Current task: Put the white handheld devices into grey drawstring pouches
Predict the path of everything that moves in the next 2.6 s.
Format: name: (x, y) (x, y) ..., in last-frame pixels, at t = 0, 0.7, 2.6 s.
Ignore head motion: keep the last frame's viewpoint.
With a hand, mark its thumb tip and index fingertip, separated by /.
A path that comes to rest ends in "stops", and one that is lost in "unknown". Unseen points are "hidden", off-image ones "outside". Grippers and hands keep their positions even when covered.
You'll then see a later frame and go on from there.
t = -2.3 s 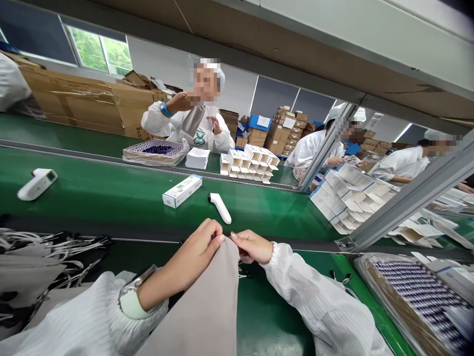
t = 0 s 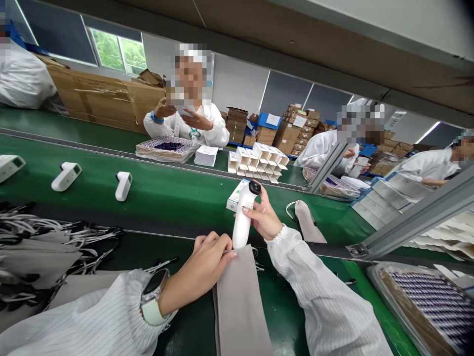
grey drawstring pouch: (241, 302) (182, 299) (271, 215)
left hand: (234, 251)/(229, 259) (222, 229)/(214, 238) (295, 288)/(296, 264)
right hand: (244, 209)/(255, 183) (240, 212)/(238, 221) (267, 202)/(274, 194)

